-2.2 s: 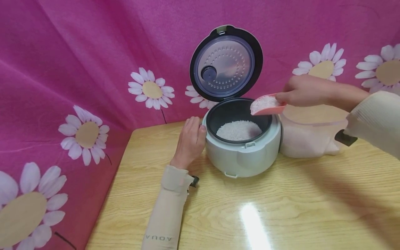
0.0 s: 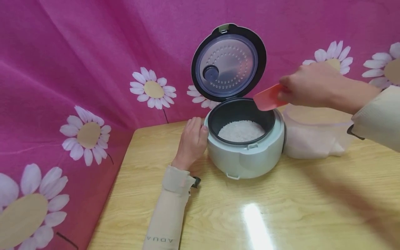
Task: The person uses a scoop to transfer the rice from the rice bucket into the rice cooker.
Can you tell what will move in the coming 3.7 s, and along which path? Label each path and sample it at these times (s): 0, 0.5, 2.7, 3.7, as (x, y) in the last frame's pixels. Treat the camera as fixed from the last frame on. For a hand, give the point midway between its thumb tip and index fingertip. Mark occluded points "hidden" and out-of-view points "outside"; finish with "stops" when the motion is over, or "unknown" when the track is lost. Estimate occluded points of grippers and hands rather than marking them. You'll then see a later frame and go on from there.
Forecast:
red plastic scoop: (271, 98) (301, 90) hidden hidden
right hand: (284, 95) (320, 88) unknown

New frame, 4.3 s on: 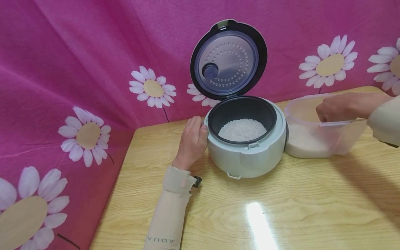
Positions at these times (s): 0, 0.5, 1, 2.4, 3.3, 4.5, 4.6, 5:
red plastic scoop: hidden (318, 128) (313, 127) (305, 124) (305, 125) (304, 125) (303, 124) (306, 120)

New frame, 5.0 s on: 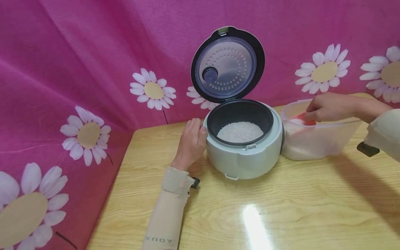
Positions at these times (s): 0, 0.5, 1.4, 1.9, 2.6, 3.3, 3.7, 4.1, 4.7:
red plastic scoop: (301, 123) (306, 118) (314, 109) (313, 105) (281, 105) (253, 119) (250, 118) (247, 117) (261, 107)
right hand: (305, 120) (314, 116) (324, 108) (329, 106) (294, 107) (270, 117) (265, 115) (260, 116) (277, 109)

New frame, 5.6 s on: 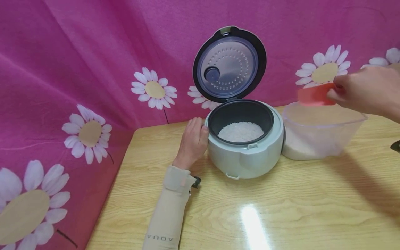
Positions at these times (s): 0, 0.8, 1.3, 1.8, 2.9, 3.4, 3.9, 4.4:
red plastic scoop: (316, 95) (323, 117) (311, 127) hidden hidden (301, 136) (301, 136) (300, 131)
right hand: (338, 93) (330, 118) (316, 122) unknown

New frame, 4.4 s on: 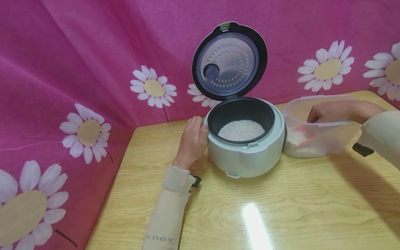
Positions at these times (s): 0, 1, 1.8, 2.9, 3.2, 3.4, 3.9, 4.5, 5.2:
red plastic scoop: (302, 130) (300, 121) (308, 110) (305, 96) (287, 96) (279, 97) (273, 97) (263, 94) (274, 86)

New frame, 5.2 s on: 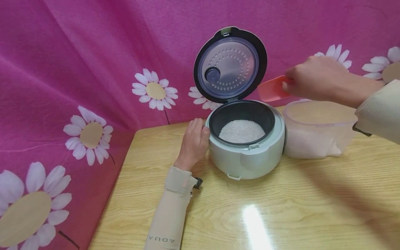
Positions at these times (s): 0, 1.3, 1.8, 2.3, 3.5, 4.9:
red plastic scoop: (274, 89) (327, 121) hidden hidden hidden (306, 125)
right hand: (288, 89) (330, 117) unknown

